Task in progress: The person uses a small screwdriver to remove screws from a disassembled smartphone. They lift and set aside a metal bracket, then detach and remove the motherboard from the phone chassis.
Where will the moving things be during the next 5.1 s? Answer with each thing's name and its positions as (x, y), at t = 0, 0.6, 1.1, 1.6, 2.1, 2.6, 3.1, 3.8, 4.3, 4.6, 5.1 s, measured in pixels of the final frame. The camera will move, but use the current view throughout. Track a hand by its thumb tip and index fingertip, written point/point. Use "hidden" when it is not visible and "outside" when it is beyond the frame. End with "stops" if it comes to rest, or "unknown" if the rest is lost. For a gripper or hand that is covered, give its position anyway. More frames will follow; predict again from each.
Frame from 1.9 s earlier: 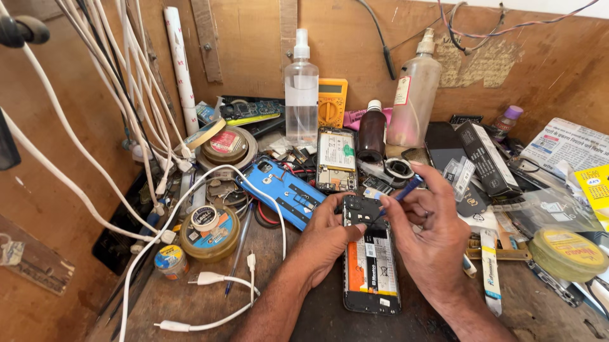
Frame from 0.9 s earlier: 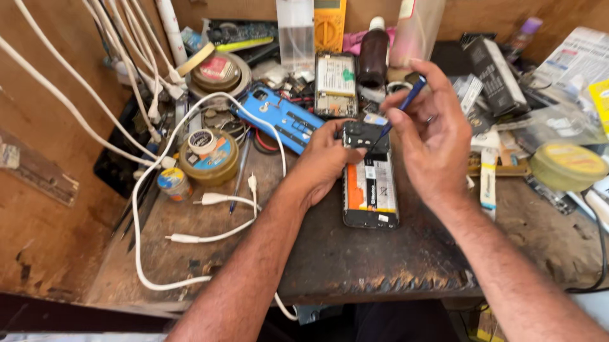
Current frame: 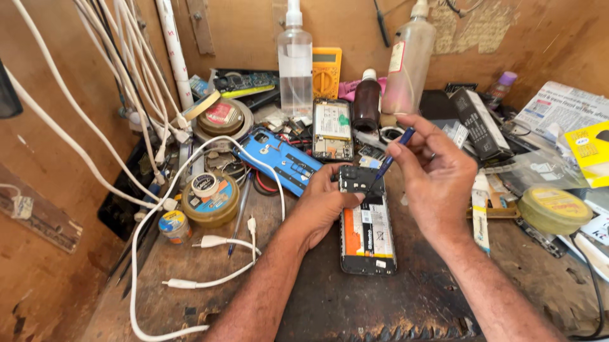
small blue screwdriver: (393, 155) (393, 153) (400, 153) (416, 159) (413, 158) (402, 160) (405, 159) (406, 162) (403, 162) (404, 160) (416, 158)
right hand: (390, 145)/(399, 115) (390, 147)/(400, 115) (401, 159)/(417, 112) (415, 163)/(435, 121) (411, 162)/(432, 122) (391, 169)/(410, 124) (401, 156)/(415, 122) (408, 156)/(417, 124) (407, 156)/(416, 125) (402, 159)/(416, 121) (414, 163)/(441, 116)

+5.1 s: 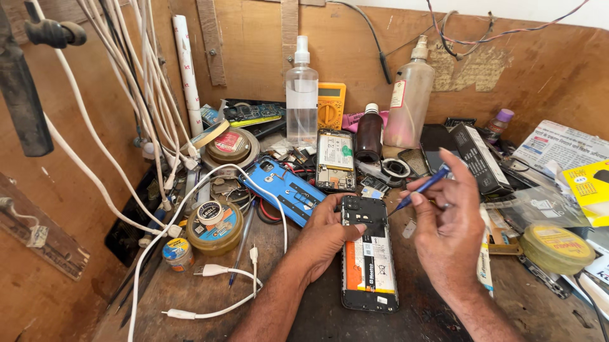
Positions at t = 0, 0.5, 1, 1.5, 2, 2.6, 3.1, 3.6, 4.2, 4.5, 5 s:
small blue screwdriver: (418, 191) (395, 190) (384, 193) (377, 191) (376, 188) (380, 187) (377, 187) (383, 185) (389, 182) (384, 182) (381, 178)
right hand: (417, 196)/(441, 152) (390, 197)/(415, 156) (378, 199)/(401, 159) (371, 202)/(385, 156) (367, 197)/(383, 157) (384, 182)/(388, 151) (375, 181)/(383, 149) (381, 188)/(394, 145) (385, 186)/(410, 146) (376, 186)/(400, 145) (370, 189)/(391, 143)

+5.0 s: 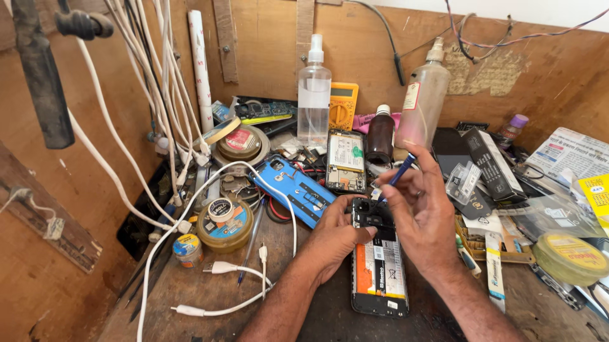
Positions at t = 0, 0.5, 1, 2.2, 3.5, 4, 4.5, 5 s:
small blue screwdriver: (394, 181) (396, 183) (395, 181) (397, 176) (425, 176) (437, 180) (436, 180) (423, 176)
right hand: (383, 191)/(406, 145) (389, 174)/(403, 145) (399, 174)/(405, 146) (393, 173)/(409, 143) (418, 181)/(454, 141) (427, 187)/(466, 148) (427, 184)/(465, 147) (412, 183)/(445, 144)

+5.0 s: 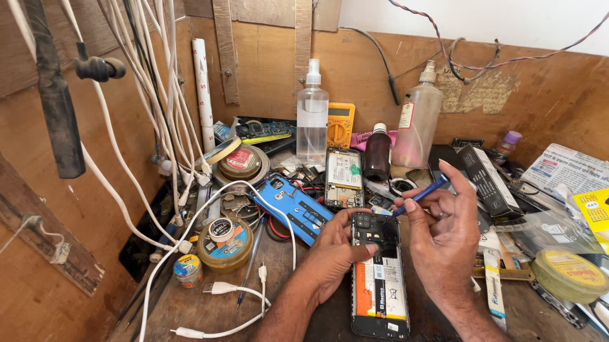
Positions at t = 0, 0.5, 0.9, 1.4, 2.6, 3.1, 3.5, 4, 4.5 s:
small blue screwdriver: (421, 195) (405, 190) (390, 187) (381, 189) (379, 191) (377, 192) (376, 186) stops
right hand: (409, 202)/(441, 163) (397, 195)/(426, 157) (385, 192)/(412, 154) (373, 194)/(397, 156) (365, 196)/(387, 159) (370, 199)/(388, 159) (372, 187)/(382, 154) (372, 182)/(381, 153) (376, 175)/(380, 151)

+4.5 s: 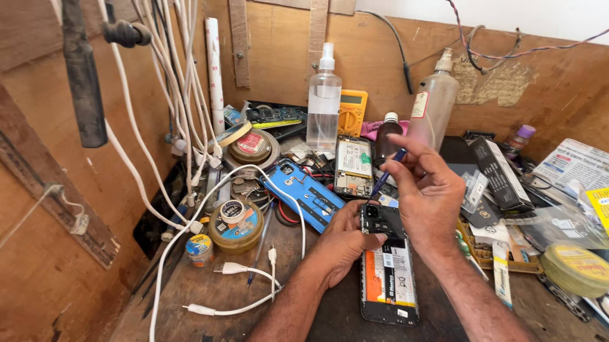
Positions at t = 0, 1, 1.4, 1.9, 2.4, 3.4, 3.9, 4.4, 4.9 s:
opened black smartphone with orange and white battery: (387, 265) (388, 265) (388, 265) (387, 266) (388, 266) (387, 266) (386, 266) (382, 267) (374, 233)
small blue screwdriver: (386, 174) (388, 175) (390, 172) (388, 173) (391, 172) (394, 172) (418, 175) (460, 200) (467, 211)
left hand: (384, 239)/(380, 206) (383, 239)/(379, 206) (384, 240)/(380, 206) (384, 240)/(380, 206) (384, 240)/(380, 206) (381, 242)/(377, 206) (382, 241)/(377, 207) (386, 247)/(370, 213) (376, 222)/(392, 189)
right hand: (388, 164)/(394, 139) (387, 162)/(392, 139) (394, 164)/(398, 137) (386, 164)/(396, 138) (394, 166)/(401, 136) (383, 178)/(403, 135) (410, 179)/(444, 142) (458, 198)/(497, 176) (468, 203)/(502, 187)

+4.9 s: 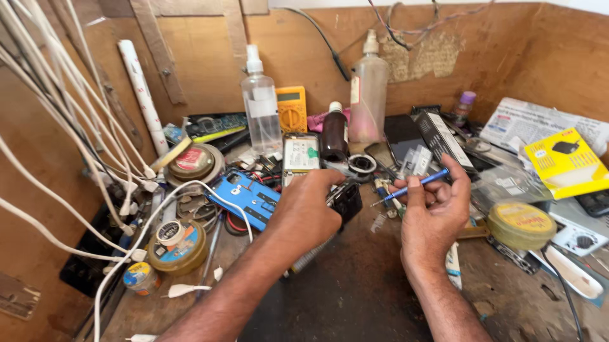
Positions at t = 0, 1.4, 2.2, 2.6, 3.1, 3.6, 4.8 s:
opened black smartphone with orange and white battery: (328, 223) hidden hidden hidden (324, 193) (283, 243) (316, 253)
small blue screwdriver: (414, 185) (413, 187) (411, 188) (409, 190) (412, 188) (376, 178) (399, 222)
left hand: (329, 212)/(339, 177) (344, 229)/(359, 213) (338, 223)/(354, 210) (337, 231)/(347, 224) (318, 197)/(336, 167) (293, 219)/(294, 193) (321, 228)/(312, 192)
right hand: (413, 178)/(442, 156) (414, 179)/(440, 158) (412, 178)/(439, 157) (412, 180)/(437, 158) (413, 180)/(439, 158) (368, 187)/(374, 172) (375, 245)/(388, 241)

